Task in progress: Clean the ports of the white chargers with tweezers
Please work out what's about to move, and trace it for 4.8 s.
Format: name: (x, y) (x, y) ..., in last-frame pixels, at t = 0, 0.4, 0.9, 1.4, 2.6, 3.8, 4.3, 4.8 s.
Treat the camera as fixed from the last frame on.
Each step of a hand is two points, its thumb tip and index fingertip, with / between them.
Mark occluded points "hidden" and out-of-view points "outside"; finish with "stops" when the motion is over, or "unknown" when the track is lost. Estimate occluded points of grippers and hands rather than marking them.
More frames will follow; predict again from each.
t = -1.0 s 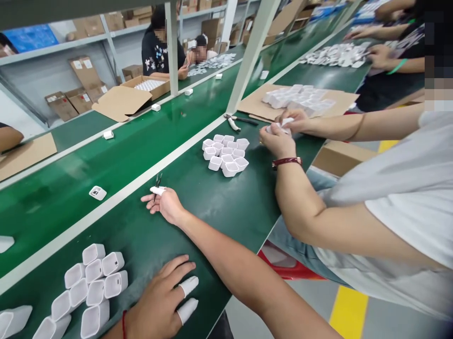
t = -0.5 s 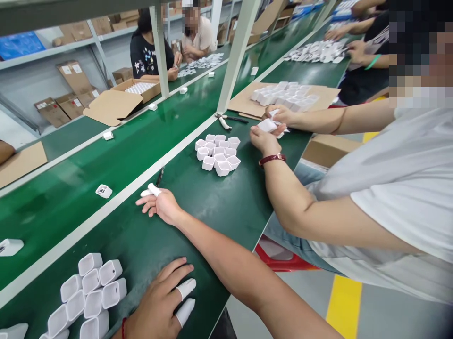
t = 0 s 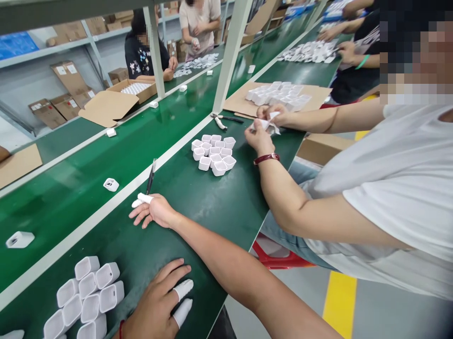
black tweezers: (151, 179) (143, 187) (141, 192) (141, 189) (129, 195) (127, 196) (136, 210) (148, 214)
left hand: (182, 299)/(193, 283) (182, 300)/(193, 283) (180, 298)/(192, 282) (182, 300)/(193, 282) (184, 301)/(194, 285) (182, 298)/(193, 284) (183, 298)/(192, 285) (188, 307)/(193, 290)
right hand: (138, 197)/(134, 207) (137, 200)/(132, 208) (133, 210)/(128, 215) (133, 205)/(128, 214) (131, 204)/(127, 215) (134, 212)/(137, 206) (129, 213)/(125, 201) (137, 211)/(136, 222)

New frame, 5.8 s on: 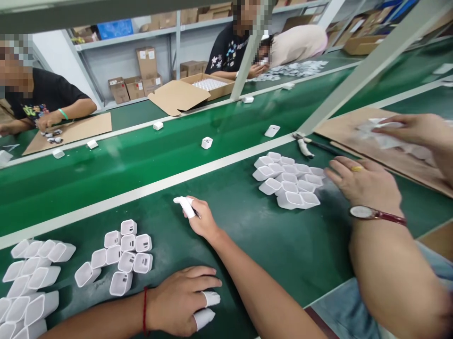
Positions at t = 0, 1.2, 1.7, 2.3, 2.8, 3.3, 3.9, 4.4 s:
black tweezers: (195, 211) (193, 193) (202, 190) (222, 188) (204, 194) (194, 193) (189, 197) (205, 192)
left hand: (213, 315)/(221, 303) (208, 299)/(223, 295) (210, 301)/(225, 298) (203, 301)/(223, 299) (204, 299)/(223, 296) (208, 299)/(224, 295) (208, 300)/(226, 296) (209, 305)/(224, 299)
right hand: (185, 205)/(185, 216) (193, 194)/(188, 194) (200, 188)/(195, 191) (222, 173)/(218, 183) (199, 191)/(200, 195) (194, 192)/(192, 194) (190, 197)/(190, 199) (202, 190)/(196, 195)

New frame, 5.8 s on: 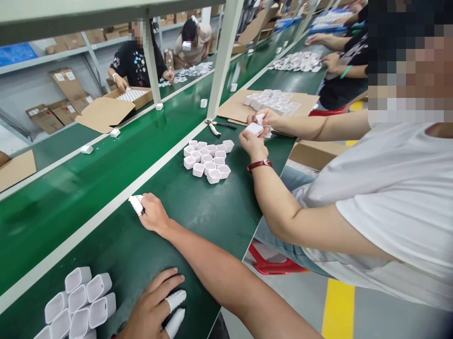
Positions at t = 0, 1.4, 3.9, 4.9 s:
left hand: (176, 307)/(186, 294) (176, 300)/(186, 292) outside unknown
right hand: (141, 208)/(140, 211) (134, 198)/(141, 179) (137, 211)/(141, 218) unknown

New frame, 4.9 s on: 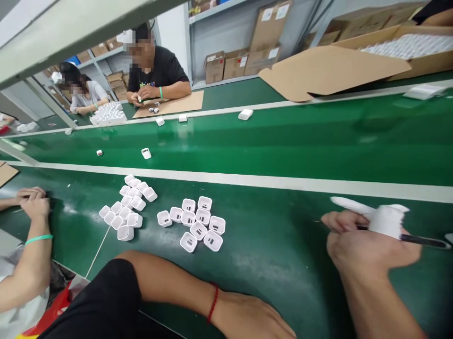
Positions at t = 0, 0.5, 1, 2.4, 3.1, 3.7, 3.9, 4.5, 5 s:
black tweezers: hidden (355, 229) (326, 221) hidden (286, 219) (283, 211) (275, 210) (307, 216) (305, 244)
white charger shell: (205, 204) (205, 204) (205, 204) (205, 204) (205, 204) (208, 189) (205, 190) (257, 218) (257, 210)
white charger insert with circuit board: (99, 153) (99, 153) (99, 153) (133, 150) (241, 151) outside (375, 233) (371, 197) (267, 188)

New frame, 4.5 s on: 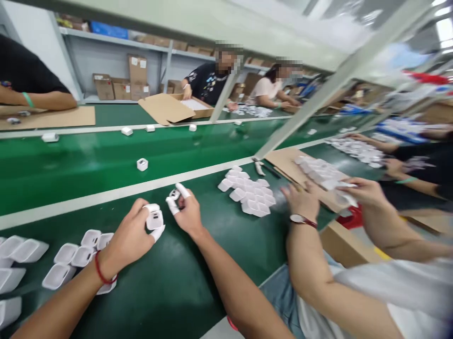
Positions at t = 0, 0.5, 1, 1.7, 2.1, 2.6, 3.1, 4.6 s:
black tweezers: (180, 202) (179, 224) (173, 232) (169, 238) (168, 237) (168, 238) (171, 234) (186, 221)
white charger shell: (154, 219) (151, 213) (153, 214) (151, 218) (151, 217) (151, 218) (151, 218) (149, 210)
white charger insert with circuit board: (173, 196) (156, 208) (150, 215) (146, 218) (146, 217) (149, 220) (151, 218) (146, 208)
left hand: (156, 223)/(158, 215) (149, 220)/(154, 211) (153, 224)/(161, 208) (144, 225)/(162, 214) (143, 226)/(163, 210) (142, 228)/(162, 213) (147, 227)/(160, 219) (155, 207)/(158, 200)
right hand: (171, 199)/(173, 186) (168, 217)/(172, 200) (162, 226)/(168, 207) (157, 227)/(158, 213) (156, 226)/(158, 212) (157, 229)/(157, 214) (156, 230)/(158, 212) (184, 211)/(173, 200)

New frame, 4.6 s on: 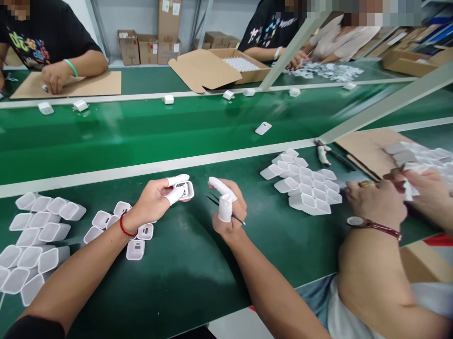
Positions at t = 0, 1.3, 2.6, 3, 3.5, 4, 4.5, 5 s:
black tweezers: (226, 209) (202, 222) (202, 195) (202, 194) (201, 192) (201, 190) (185, 204) (184, 201)
white charger shell: (184, 191) (185, 189) (174, 176) (132, 147) (136, 158) stops
white charger insert with circuit board: (183, 190) (185, 189) (174, 176) (132, 147) (136, 158) stops
left hand: (190, 189)/(192, 180) (180, 195)/(190, 191) (171, 175)/(167, 163) (137, 151)/(133, 145) (198, 224)/(196, 222) (219, 324)/(214, 319) (215, 326)/(219, 316) (215, 309)/(208, 315)
right hand: (225, 198)/(212, 183) (192, 213)/(186, 199) (197, 194)/(190, 185) (196, 192)/(189, 185) unknown

